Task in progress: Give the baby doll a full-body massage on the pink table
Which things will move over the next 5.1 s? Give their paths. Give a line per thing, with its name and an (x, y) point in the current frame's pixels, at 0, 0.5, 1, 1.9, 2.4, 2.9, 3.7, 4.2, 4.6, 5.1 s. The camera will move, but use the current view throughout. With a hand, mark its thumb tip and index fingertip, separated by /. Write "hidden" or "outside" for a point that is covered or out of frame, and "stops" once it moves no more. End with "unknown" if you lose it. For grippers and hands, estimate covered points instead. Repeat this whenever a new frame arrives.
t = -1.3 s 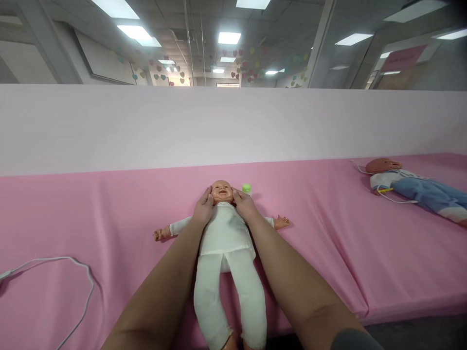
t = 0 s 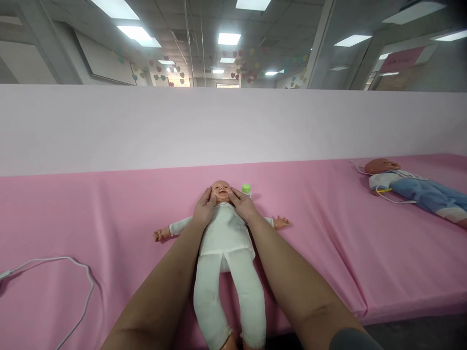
baby doll in white outfit: (226, 238) (226, 240) (223, 254) (229, 272) stops
small bottle with green cap: (246, 191) (246, 191) (246, 191) (245, 192) (245, 192) (244, 194) (247, 198) stops
left hand: (215, 196)/(211, 188) (217, 198)/(210, 188) (212, 195)/(210, 189) (241, 190)/(243, 194) (242, 189)/(252, 197) (237, 189)/(251, 198) (237, 189)/(252, 199) (232, 184)/(248, 188) (199, 199)/(219, 198) (201, 202)/(216, 200)
right hand: (228, 193)/(228, 187) (226, 197)/(228, 186) (232, 193)/(229, 189) (248, 198)/(241, 185) (252, 196)/(245, 184) (247, 192)/(242, 188) (253, 204)/(249, 188) (240, 211)/(236, 192) (200, 258)/(199, 217) (200, 291)/(200, 227)

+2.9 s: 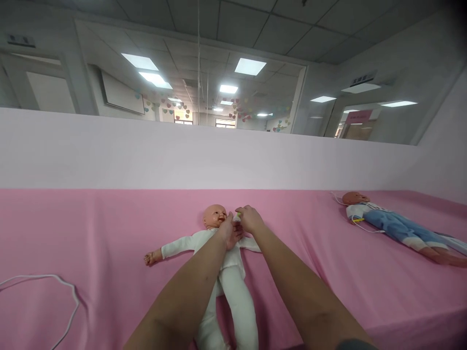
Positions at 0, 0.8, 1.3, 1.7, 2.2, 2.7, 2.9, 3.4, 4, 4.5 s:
left hand: (231, 211)/(244, 221) (231, 211)/(245, 221) (227, 206)/(241, 211) (197, 218)/(215, 219) (198, 221)/(212, 220) (199, 220)/(211, 219) (194, 219)/(209, 217) (195, 218)/(212, 218) (204, 219)/(223, 220) (192, 217)/(210, 217)
right hand: (241, 215)/(236, 211) (246, 227)/(242, 212) (233, 231)/(230, 214) (195, 272)/(197, 234) (193, 304)/(196, 244) (204, 285)/(204, 237) (200, 292)/(198, 243) (203, 273)/(206, 233) (203, 273)/(208, 231) (199, 297)/(197, 244)

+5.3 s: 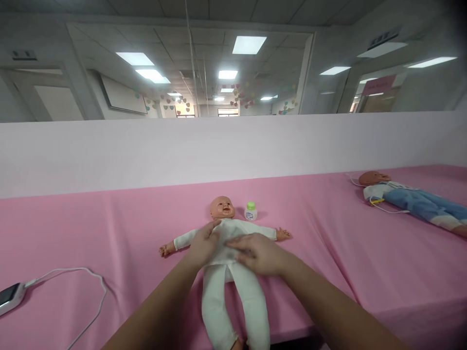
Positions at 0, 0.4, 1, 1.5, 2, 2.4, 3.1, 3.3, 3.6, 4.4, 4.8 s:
left hand: (220, 231)/(221, 221) (217, 242)/(220, 229) (216, 240)/(220, 229) (244, 283)/(253, 255) (221, 232)/(221, 222) (217, 229)/(216, 221) (219, 231)/(218, 222) (219, 233)/(216, 223) (246, 297)/(250, 256) (217, 231)/(213, 223) (218, 232)/(215, 224)
right hand: (235, 259)/(224, 245) (226, 275)/(220, 238) (241, 234)/(237, 225) (247, 234)/(240, 225) (248, 233)/(240, 227) (242, 253)/(226, 247) (237, 236)/(239, 223) (243, 231)/(243, 225) (243, 231)/(243, 228) (246, 231)/(247, 234) (231, 294)/(211, 278)

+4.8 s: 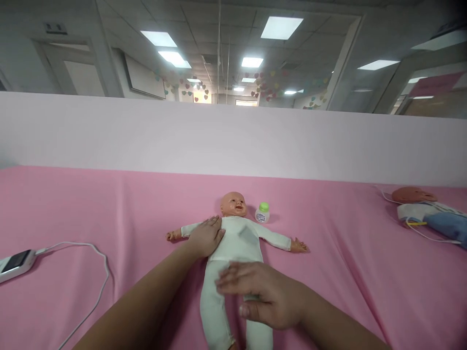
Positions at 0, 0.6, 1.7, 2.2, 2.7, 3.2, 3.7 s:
left hand: (224, 230)/(222, 220) (224, 229)/(223, 219) (232, 230)/(229, 219) (223, 227)/(223, 219) (225, 227)/(224, 219) (223, 230)/(222, 220) (205, 234)/(208, 222)
right hand: (238, 314)/(214, 287) (245, 233)/(246, 221) (251, 236)/(247, 225) (228, 309)/(209, 271) (243, 237)/(245, 222) (254, 237)/(255, 236) (271, 240)/(276, 240)

